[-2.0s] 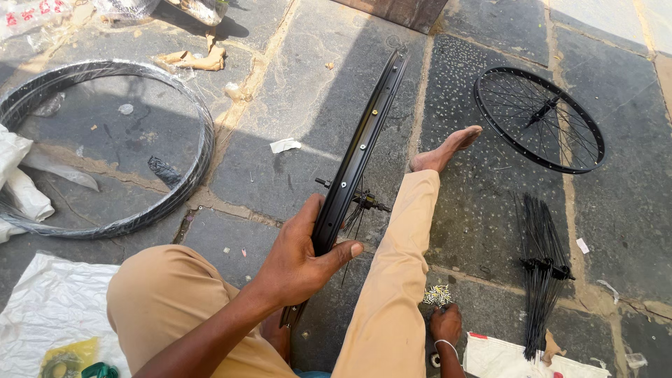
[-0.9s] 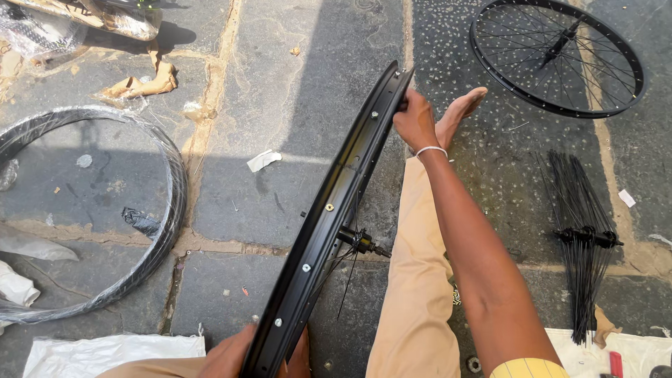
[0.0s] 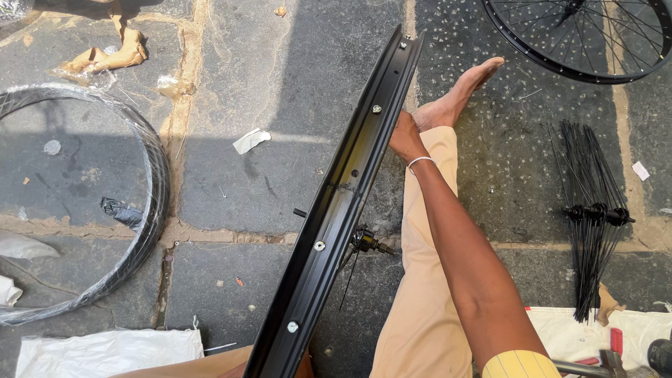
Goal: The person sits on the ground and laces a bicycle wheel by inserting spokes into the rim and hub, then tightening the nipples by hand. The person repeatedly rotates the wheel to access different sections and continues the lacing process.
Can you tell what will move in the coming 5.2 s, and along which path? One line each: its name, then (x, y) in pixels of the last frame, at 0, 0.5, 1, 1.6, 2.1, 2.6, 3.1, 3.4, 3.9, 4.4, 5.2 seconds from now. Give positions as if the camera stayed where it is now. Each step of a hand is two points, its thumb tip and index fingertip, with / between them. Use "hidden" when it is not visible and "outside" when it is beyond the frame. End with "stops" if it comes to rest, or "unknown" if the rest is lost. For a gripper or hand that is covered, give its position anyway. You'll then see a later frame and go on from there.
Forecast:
black partly laced bicycle wheel: (338, 220) (335, 225) (323, 223) (314, 227) (315, 226) (319, 212) (343, 237) (338, 248) (358, 243) (337, 272) (349, 238)
small metal spoke nipple: hidden hidden hidden hidden hidden hidden hidden hidden (445, 284) (352, 283) hidden
left hand: (277, 336)/(273, 312) (272, 344)/(267, 321) (271, 348)/(264, 324) (268, 354)/(259, 330) (263, 353)/(251, 327) (301, 370)/(282, 334) (351, 322)/(317, 293) (391, 326)/(352, 282) (424, 327)/(386, 281) (419, 344)/(391, 287) (304, 312)/(305, 254)
right hand: (380, 126)/(384, 124) (377, 132)/(378, 128) (360, 166)/(359, 161) (358, 167)/(358, 164) (347, 197)/(348, 198) (491, 239)/(495, 237) (445, 260)/(446, 253) (442, 261)/(447, 241) (463, 294)/(452, 277) (386, 322)/(357, 271) (339, 261)/(321, 249)

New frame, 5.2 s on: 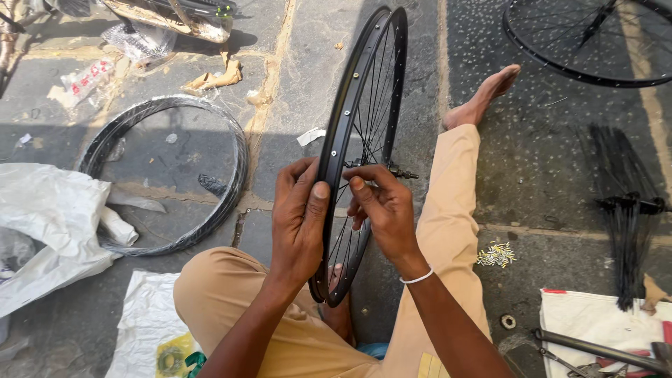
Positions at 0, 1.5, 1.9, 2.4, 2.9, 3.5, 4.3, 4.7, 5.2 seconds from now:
black partly laced bicycle wheel: (362, 158) (371, 156) (362, 151) (367, 160) (374, 153) (366, 155) (373, 157) (368, 155) (380, 157)
round metal spoke wrench: (508, 321) (508, 321) (508, 321) (507, 277) (357, 193) (327, 201) (356, 202) (355, 199) (367, 196)
left hand: (323, 186)/(328, 157) (300, 203)/(304, 189) (294, 211)/(297, 195) (301, 205)/(300, 186) (303, 206)/(291, 177) (286, 204)/(287, 210) (301, 209)/(307, 207) (296, 202)/(293, 200) (323, 206)/(327, 200)
right hand: (357, 182)/(347, 182) (366, 234)/(368, 210) (497, 307)/(499, 300) (499, 269)/(510, 273) (328, 218)/(336, 185) (306, 223)/(303, 189) (315, 221)/(333, 185) (320, 216)/(331, 204) (325, 215)/(342, 201)

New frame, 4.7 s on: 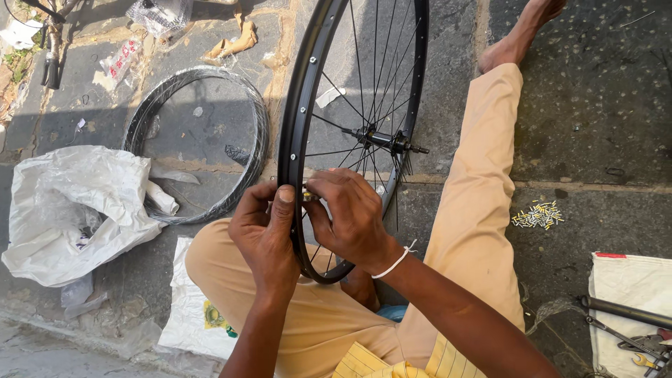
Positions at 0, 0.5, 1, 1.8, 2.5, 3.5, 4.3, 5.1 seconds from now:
black partly laced bicycle wheel: (359, 131) (367, 134) (362, 117) (355, 124) (363, 96) (361, 104) (367, 111) (349, 108)
round metal spoke wrench: (309, 194) (317, 190) (384, 143) (556, 279) stops
left hand: (280, 192)/(283, 188) (303, 196)/(314, 186) (294, 195)/(321, 212) (359, 162)/(336, 146) (361, 141)/(338, 98) (353, 129)/(336, 92) (363, 165)/(350, 104) (353, 163)/(329, 121)
right hand: (309, 204)/(314, 191) (314, 202)/(325, 188) (379, 164)/(394, 155) (486, 208)/(488, 199) (395, 147)/(403, 146) (386, 130)/(399, 135) (372, 124)/(369, 115) (556, 198)/(563, 192)

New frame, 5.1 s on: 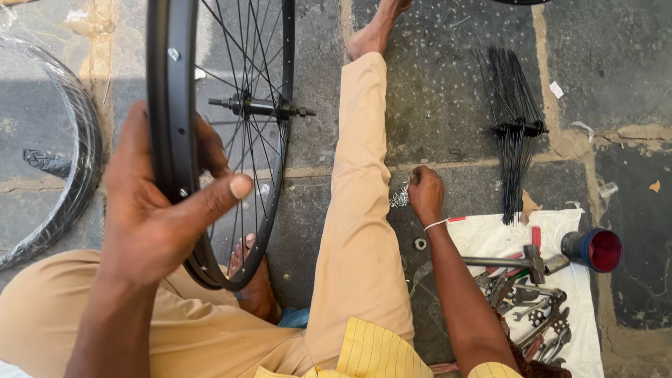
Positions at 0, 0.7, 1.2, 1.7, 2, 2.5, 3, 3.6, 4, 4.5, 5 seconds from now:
black partly laced bicycle wheel: (231, 107) (234, 101) (223, 122) (219, 122) (220, 115) (283, 120) (288, 112) (248, 107) (233, 105) (232, 110) (243, 121)
round metal spoke wrench: (420, 244) (420, 244) (420, 244) (420, 244) (420, 244) (420, 244) (420, 244) (420, 244) (420, 244) (407, 217) (288, 197)
small metal spoke nipple: hidden (399, 109) (199, 112) hidden hidden hidden hidden hidden hidden hidden hidden
left hand: (248, 177)/(205, 125) (299, 198)/(264, 155) (301, 203)/(268, 162) (301, 203)/(266, 154) (258, 171)/(251, 171) (214, 162)/(213, 116) (205, 162)/(209, 121) (149, 159)/(141, 124) (138, 216)/(152, 233) (150, 213)/(140, 186) (156, 238)/(149, 204)
right hand: (411, 173)/(415, 168) (404, 111)/(398, 103) (248, 165)/(208, 107) (259, 167)/(227, 125) (260, 104)/(270, 87) (237, 171)/(215, 173) (223, 163)/(192, 170) (268, 200)/(264, 163) (413, 234)/(416, 226) (402, 232)/(405, 222) (276, 224)/(286, 202)

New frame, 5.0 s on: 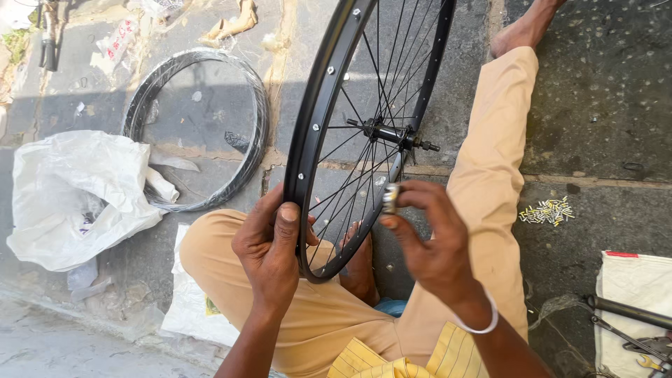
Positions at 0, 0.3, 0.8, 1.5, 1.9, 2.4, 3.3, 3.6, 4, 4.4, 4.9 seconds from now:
black partly laced bicycle wheel: (370, 126) (371, 128) (374, 130) (375, 124) (371, 123) (378, 128) (378, 121) (382, 126) (384, 116) (365, 111) (361, 97)
round metal spoke wrench: (391, 198) (329, 201) (320, 219) (326, 208) (326, 200) (331, 207) (333, 200) (340, 206) (375, 147) (568, 270) (567, 303)
left hand: (288, 211)/(290, 185) (291, 215)/(282, 180) (283, 222)/(286, 215) (289, 203)/(299, 196) (283, 196)/(302, 191) (287, 182)/(302, 191) (298, 181)/(314, 185) (302, 183)/(310, 186) (333, 187)/(318, 155) (353, 172)/(335, 167) (359, 180)/(338, 118)
right hand: (385, 224)/(398, 206) (317, 225)/(332, 190) (317, 237)/(312, 211) (315, 224)/(329, 201) (308, 209)/(323, 187) (319, 205)/(334, 193) (327, 205)/(337, 196) (330, 191)/(338, 174) (372, 152)/(373, 140) (549, 252)/(560, 255) (555, 230)/(565, 233)

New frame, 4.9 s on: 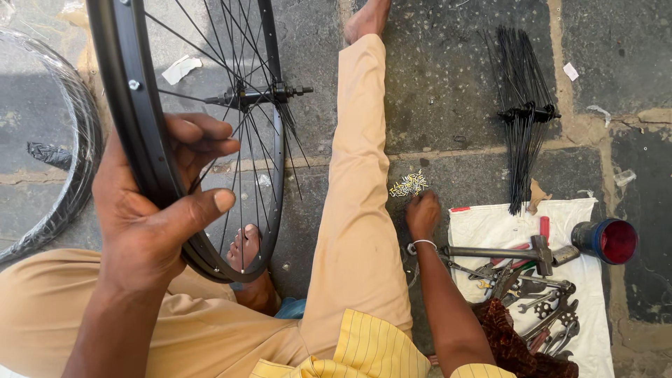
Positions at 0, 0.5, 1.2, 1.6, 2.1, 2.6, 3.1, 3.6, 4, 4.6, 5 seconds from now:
black partly laced bicycle wheel: (210, 100) (193, 100) (210, 130) (216, 135) (216, 118) (235, 117) (264, 111) (247, 113) (230, 106) (224, 115) (208, 71)
left hand: (229, 198)/(185, 128) (241, 209)/(202, 144) (285, 213)/(259, 170) (296, 224)/(269, 183) (294, 220)/(277, 185) (168, 212)/(178, 155) (149, 218)/(157, 168) (142, 220)/(154, 170) (133, 214)/(154, 176) (146, 169)/(177, 191) (206, 152)/(170, 141)
right hand: (415, 194)/(422, 195) (357, 142)/(363, 112) (271, 158)/(260, 153) (256, 206)/(224, 157) (259, 211)/(241, 152) (239, 198)/(211, 174) (208, 229)/(192, 196) (191, 212)/(171, 204) (236, 199)/(231, 175) (338, 179)/(339, 166) (296, 120)/(304, 122)

